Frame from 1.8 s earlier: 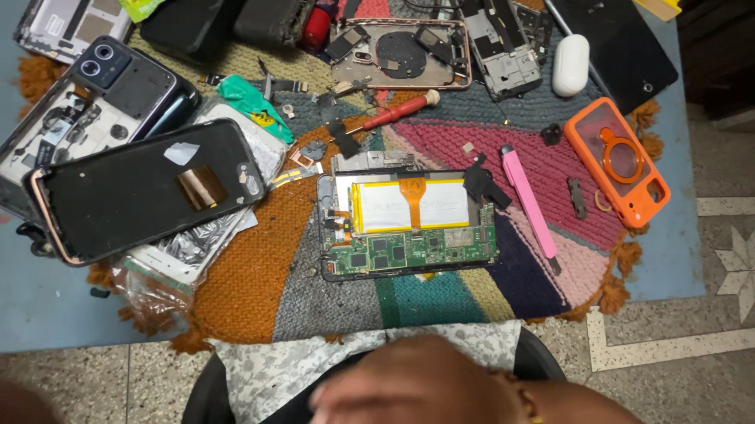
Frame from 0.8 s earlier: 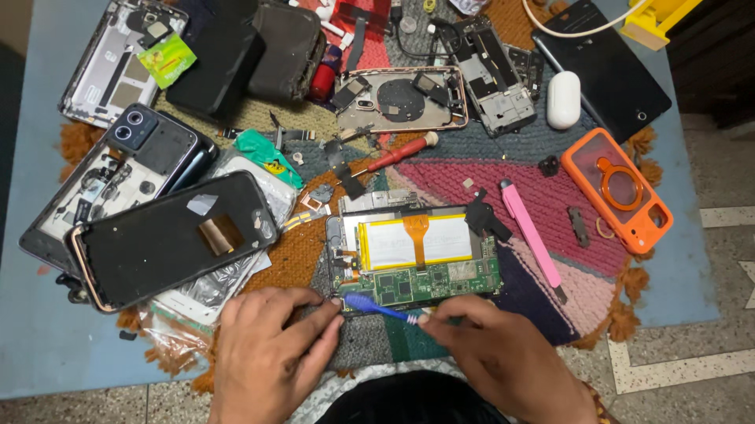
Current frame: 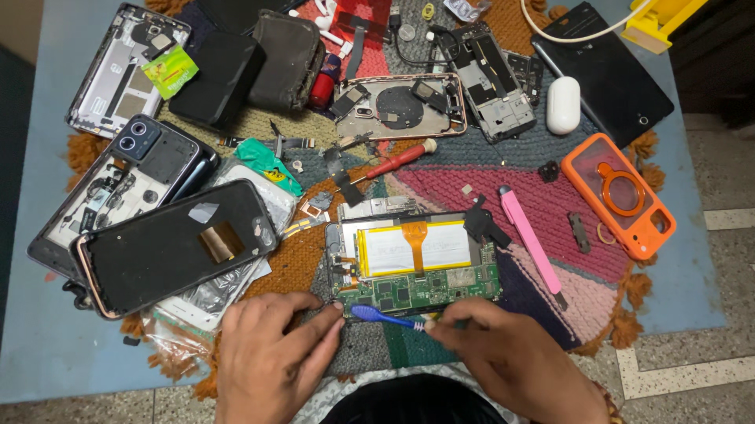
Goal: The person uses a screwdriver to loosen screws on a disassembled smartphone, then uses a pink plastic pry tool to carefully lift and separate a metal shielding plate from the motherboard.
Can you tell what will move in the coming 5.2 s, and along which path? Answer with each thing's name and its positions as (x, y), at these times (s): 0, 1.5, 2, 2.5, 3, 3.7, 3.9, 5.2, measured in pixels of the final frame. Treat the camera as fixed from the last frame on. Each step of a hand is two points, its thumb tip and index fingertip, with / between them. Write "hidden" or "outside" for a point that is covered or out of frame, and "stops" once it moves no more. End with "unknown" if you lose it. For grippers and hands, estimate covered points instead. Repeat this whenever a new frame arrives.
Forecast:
blue and pink toothbrush: (416, 325) hidden (544, 219) stops
red-handled screwdriver: (392, 164) (392, 164) (397, 160) (406, 344) (362, 362) (369, 370) (370, 371) (356, 364)
left hand: (337, 330)/(336, 309) (332, 317)/(332, 292) (330, 317)/(329, 297) (325, 316)/(324, 295) (318, 323)/(331, 279) (323, 325)/(333, 307) (324, 328)/(333, 308) (308, 317)/(332, 278)
right hand: (465, 353)/(431, 335) (450, 211)/(446, 179) (411, 169)/(400, 148) (410, 366)/(404, 353) (368, 400)/(365, 387) (381, 400)/(374, 391) (386, 400)/(378, 391) (358, 406)/(355, 390)

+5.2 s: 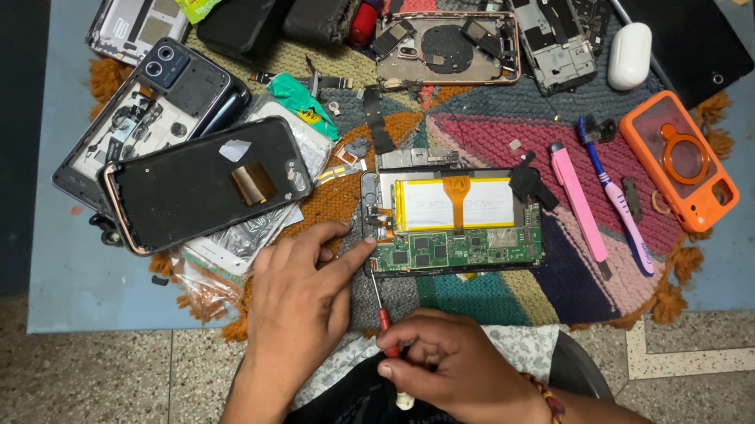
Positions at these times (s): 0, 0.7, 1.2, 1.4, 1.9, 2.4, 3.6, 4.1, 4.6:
red-handled screwdriver: (387, 330) (380, 324) (374, 325) (388, 328) (486, 305) (628, 221) hidden (655, 206) (600, 204)
left hand: (342, 278)/(371, 241) (342, 278)/(370, 241) (343, 280)/(371, 241) (339, 278)/(379, 242) (355, 288)/(371, 257) (365, 282)/(367, 259) stops
right hand: (388, 371)/(384, 355) (373, 364)/(372, 340) (371, 366)/(368, 344) (387, 370)/(382, 350) (489, 345)/(481, 320) (612, 255)/(619, 231) (739, 266)/outside (653, 240)/(670, 210) (574, 245)/(588, 220)

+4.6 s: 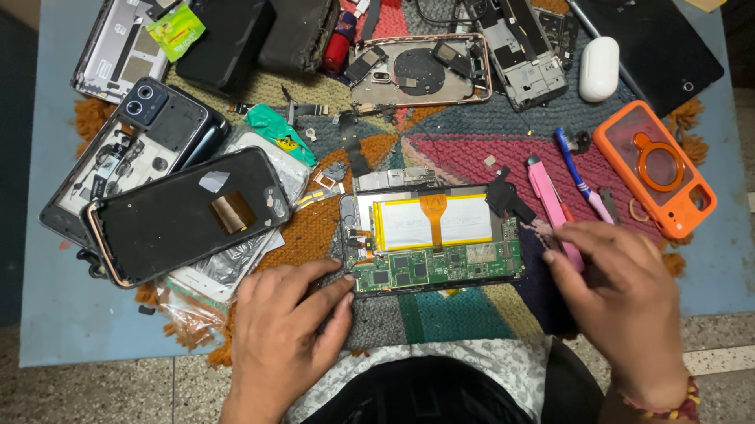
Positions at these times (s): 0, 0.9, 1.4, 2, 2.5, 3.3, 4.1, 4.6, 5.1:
right hand: (549, 255)/(559, 231) (443, 272)/(444, 258) (438, 265)/(444, 257) (438, 263)/(443, 255) (433, 243)/(437, 196) (431, 227)/(437, 186) (430, 229)/(437, 185) (431, 230)/(439, 183) (430, 260)/(433, 208)

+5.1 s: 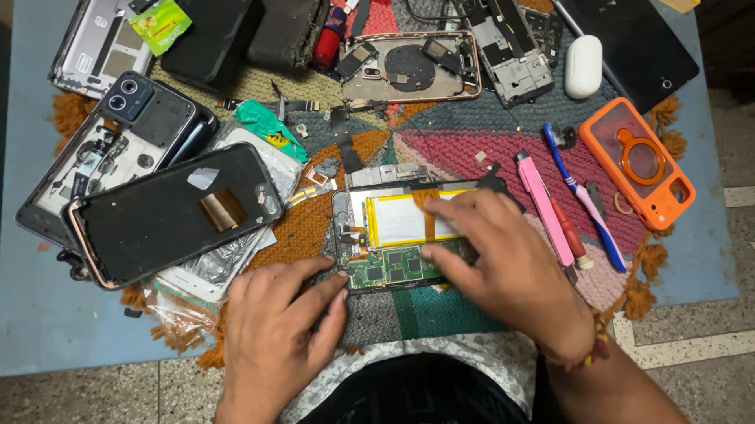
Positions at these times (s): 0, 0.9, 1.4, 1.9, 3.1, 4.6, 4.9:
right hand: (427, 258)/(429, 205) (446, 295)/(432, 263) (442, 290)/(432, 262) (441, 291)/(430, 260) (518, 280)/(523, 237) (490, 286)/(488, 217) (490, 284)/(486, 224)

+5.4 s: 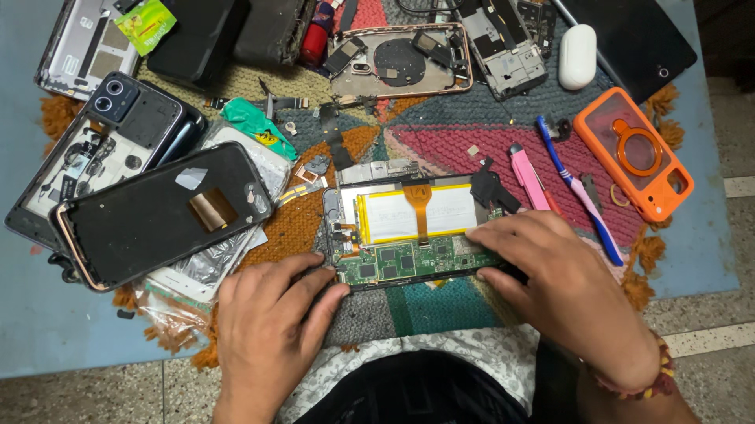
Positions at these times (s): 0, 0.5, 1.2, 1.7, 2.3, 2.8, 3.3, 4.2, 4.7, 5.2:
blue and pink toothbrush: (579, 188) (579, 188) (579, 188) (579, 188) (579, 188) (579, 188) (579, 188) (579, 188) (582, 191) (587, 211)
green motherboard: (422, 258) (422, 257) (423, 257) (426, 250) (425, 242) (426, 235) (428, 226) stops
left hand: (345, 293)/(327, 271) (344, 293)/(327, 271) (346, 294)/(327, 266) (339, 280)/(324, 249) (334, 265)/(331, 249) (333, 257)/(323, 231) (402, 288)/(395, 236) (425, 299)/(416, 243) stops
right hand: (484, 282)/(475, 237) (486, 280)/(475, 242) (489, 280)/(482, 247) (497, 251)/(495, 228) (494, 242)/(497, 221) (499, 229)/(497, 203) (488, 222)/(494, 192) (555, 226)/(567, 199) (578, 217)/(583, 202) (597, 232)/(607, 204)

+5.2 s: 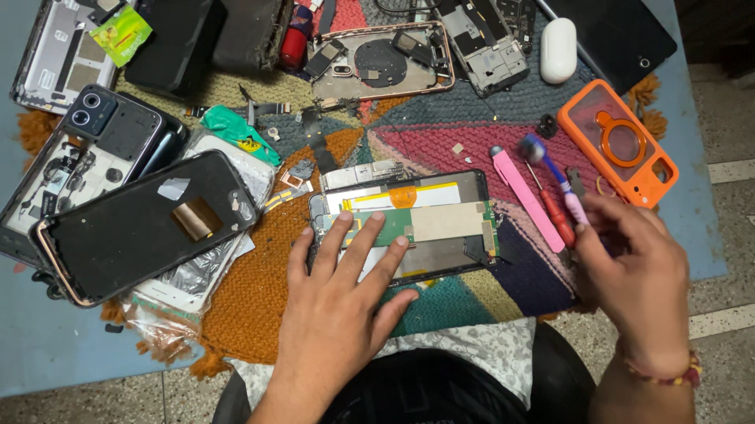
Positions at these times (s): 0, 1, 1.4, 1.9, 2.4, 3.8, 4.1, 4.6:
blue and pink toothbrush: (573, 206) (545, 271) (544, 265) (556, 276) (593, 218) (582, 214) stops
pink plastic blade tool: (530, 205) (530, 205) (530, 205) (530, 205) (530, 205) (616, 321) (584, 331) (574, 326)
left hand: (412, 300)/(402, 242) (409, 298)/(399, 242) (408, 297)/(399, 241) (408, 298)/(398, 243) (410, 299)/(400, 243) (453, 295)/(425, 229) (463, 299)/(445, 230) (468, 303)/(447, 229)
right hand: (585, 227)/(593, 198) (569, 310)/(553, 279) (564, 297)/(553, 268) (576, 307)/(563, 277) (608, 246)/(617, 228) (550, 279)/(564, 274) (517, 296)/(530, 290) (508, 293)/(523, 289)

